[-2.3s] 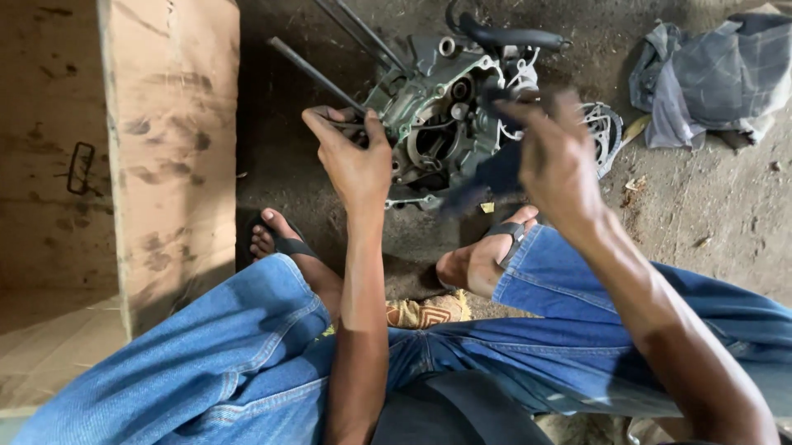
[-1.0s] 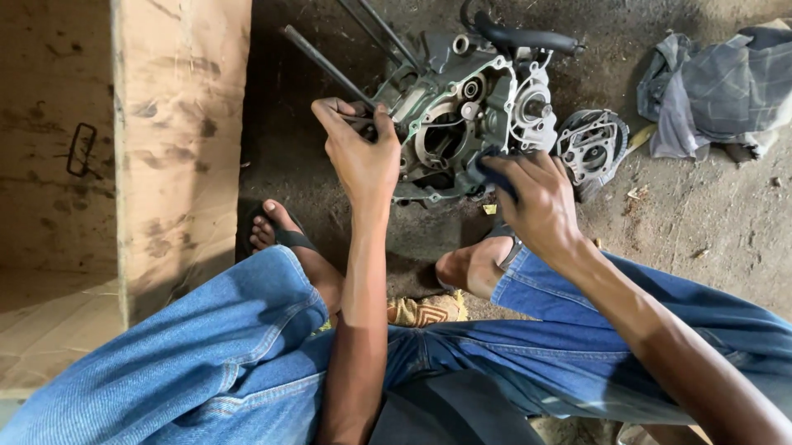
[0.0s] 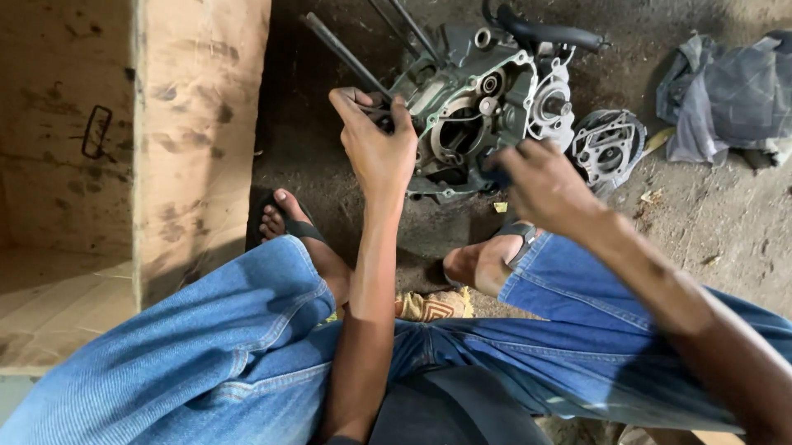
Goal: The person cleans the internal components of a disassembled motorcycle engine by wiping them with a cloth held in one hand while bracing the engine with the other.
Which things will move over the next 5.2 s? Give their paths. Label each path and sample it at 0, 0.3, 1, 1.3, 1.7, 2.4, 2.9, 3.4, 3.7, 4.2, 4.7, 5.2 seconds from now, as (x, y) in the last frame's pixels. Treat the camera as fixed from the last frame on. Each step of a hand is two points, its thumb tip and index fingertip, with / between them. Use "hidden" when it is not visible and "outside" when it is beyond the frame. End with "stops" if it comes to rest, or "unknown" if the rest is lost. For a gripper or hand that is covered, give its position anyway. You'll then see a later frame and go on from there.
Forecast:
dark navy cloth: (496, 172) (502, 171) (504, 160) (527, 172) (586, 114) (575, 107) (531, 143) (530, 160) (515, 149) (509, 147) (491, 171) (525, 155)
right hand: (520, 189)/(499, 168) (525, 176)/(502, 151) (531, 177)/(506, 151) (533, 204)/(509, 191) (546, 167)/(519, 142) (546, 172)/(537, 156) (508, 190)/(487, 167) (529, 201)/(500, 174) (501, 187)/(480, 172) (513, 182)/(493, 148) (515, 185)/(491, 175) (491, 206)/(472, 172)

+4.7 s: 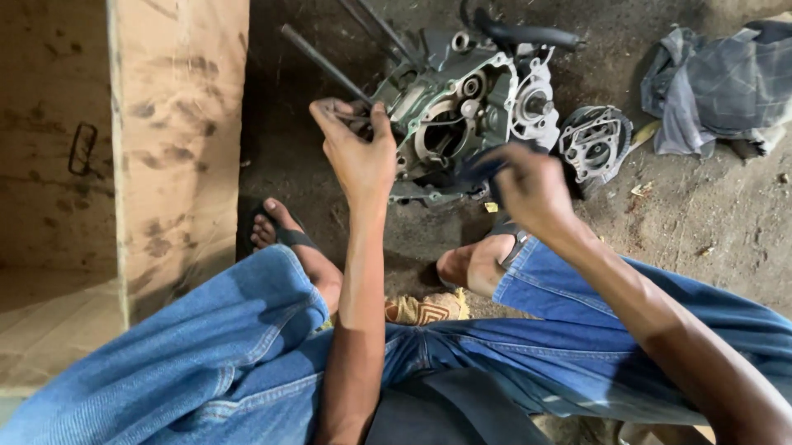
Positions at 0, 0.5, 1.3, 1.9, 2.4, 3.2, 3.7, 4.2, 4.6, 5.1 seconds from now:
dark navy cloth: (476, 173) (508, 157) (504, 153) (505, 160) (559, 154) (491, 168) (500, 190) (473, 190) (462, 182) (478, 175)
left hand: (379, 105)/(346, 110) (379, 104)/(347, 111) (379, 101)/(347, 110) (379, 105)/(349, 110) (376, 103)/(345, 112) (363, 105)/(347, 114) (353, 105)/(346, 117) (348, 104)/(341, 117) (345, 118)/(343, 115) (339, 136)/(346, 117)
right hand: (500, 187)/(477, 177) (477, 209)/(456, 175) (490, 194)/(471, 186) (472, 208)/(446, 185) (589, 150)/(574, 139) (465, 211)/(448, 182) (524, 188)/(506, 168) (471, 223)/(451, 196) (428, 207)/(403, 189) (443, 218)/(423, 183)

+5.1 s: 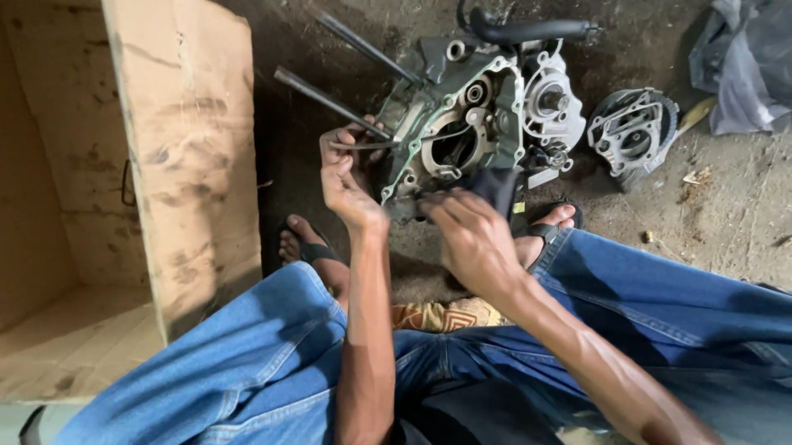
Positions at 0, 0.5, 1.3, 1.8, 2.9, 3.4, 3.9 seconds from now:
dark navy cloth: (485, 187) (462, 204) (527, 162) (452, 193) (481, 213) (454, 212) (561, 193)
metal engine crankcase with long studs: (470, 124) (471, 125) (463, 129) (467, 125) (493, 134) (481, 135) (477, 130)
left hand: (343, 162)/(349, 142) (341, 165)/(348, 143) (352, 164)/(349, 145) (351, 166)/(352, 145) (347, 177)/(356, 148) (355, 159)/(351, 147) (364, 144)/(346, 149)
right hand: (453, 233)/(428, 200) (462, 238)/(428, 215) (532, 164)/(536, 146) (439, 234)/(418, 207) (508, 184)/(497, 169) (415, 246)/(416, 207) (601, 201)/(606, 176)

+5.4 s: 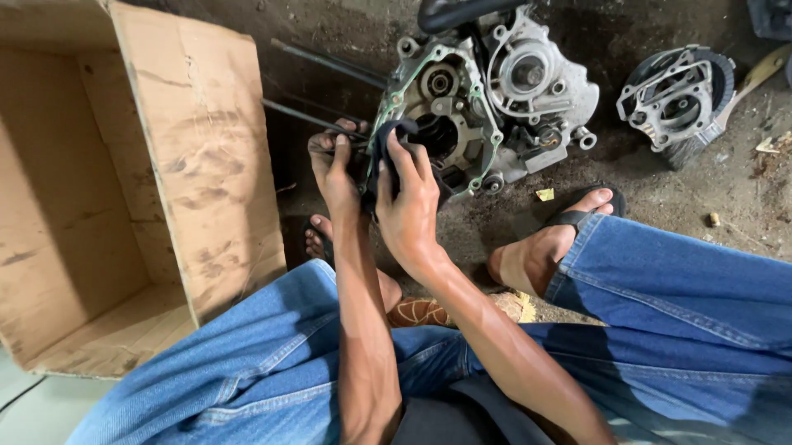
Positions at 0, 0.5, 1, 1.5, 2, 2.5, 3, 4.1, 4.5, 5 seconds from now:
dark navy cloth: (386, 148) (418, 182) (513, 145) (426, 127) (406, 148) (408, 142) (411, 126) (432, 134) (434, 147) (446, 157)
metal engine crankcase with long studs: (470, 105) (472, 100) (453, 96) (439, 94) (435, 95) (446, 89) (440, 95) (443, 97) (445, 95) (442, 102)
left hand: (346, 137)/(333, 142) (351, 131)/(338, 137) (352, 123)/(338, 132) (348, 124)/(335, 133) (355, 122)/(341, 130) (349, 120)/(336, 129) (349, 123)/(337, 133) stops
right hand: (385, 166)/(389, 133) (390, 218)/(381, 189) (508, 154)/(502, 125) (432, 180)/(403, 164) (423, 150)/(405, 138) (420, 172)/(391, 163) (427, 138)/(403, 137) (449, 167)/(418, 142) (461, 169)/(418, 153) (470, 179)/(432, 166)

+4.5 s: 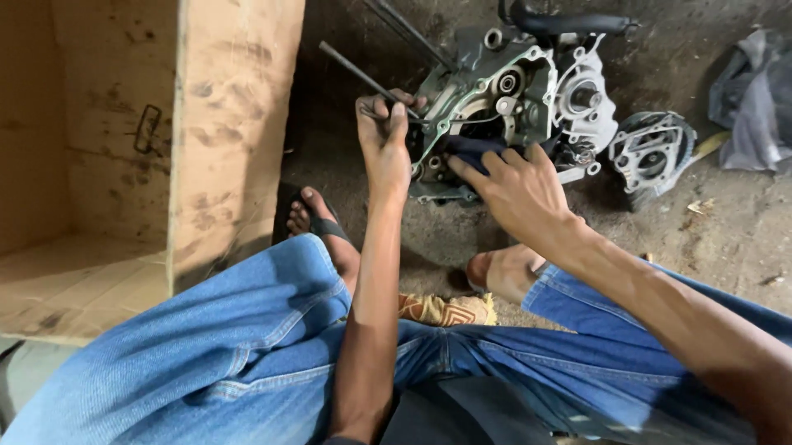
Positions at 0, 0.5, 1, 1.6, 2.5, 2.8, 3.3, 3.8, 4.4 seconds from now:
dark navy cloth: (473, 152) (486, 164) (487, 140) (488, 170) (495, 179) (472, 171) (430, 180) (462, 151) (434, 178)
right hand: (493, 179)/(456, 154) (504, 191)/(470, 170) (489, 180)/(460, 145) (517, 165)/(482, 150) (535, 173)/(499, 170) (497, 184)/(447, 172) (485, 187)/(445, 171) (478, 190)/(466, 166) (437, 193)/(436, 173)

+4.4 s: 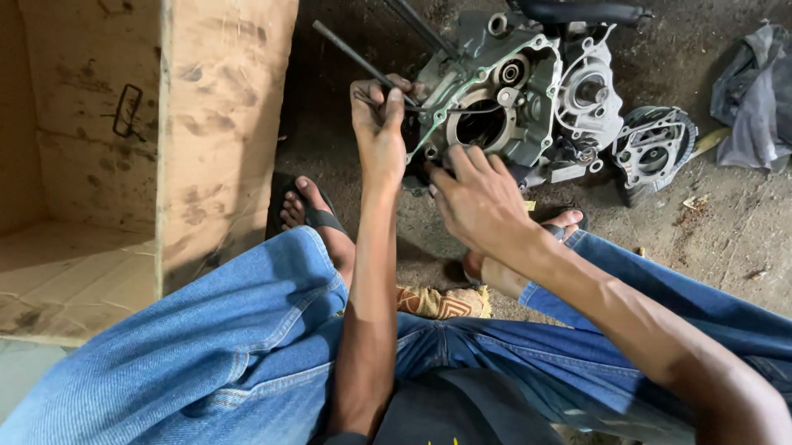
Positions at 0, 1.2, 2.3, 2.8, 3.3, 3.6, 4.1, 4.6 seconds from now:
dark navy cloth: (436, 176) (419, 190) (478, 166) (457, 174) (467, 178) (468, 183) (475, 136) (534, 169)
metal engine crankcase with long studs: (504, 99) (510, 111) (517, 110) (514, 109) (510, 110) (514, 115) (515, 111) (509, 111)
right hand: (438, 191)/(438, 171) (425, 199)/(428, 185) (437, 198)/(438, 167) (458, 195)/(454, 179) (456, 232)/(439, 185) (458, 210)/(440, 181) (492, 182)/(483, 176) (566, 169)/(554, 151)

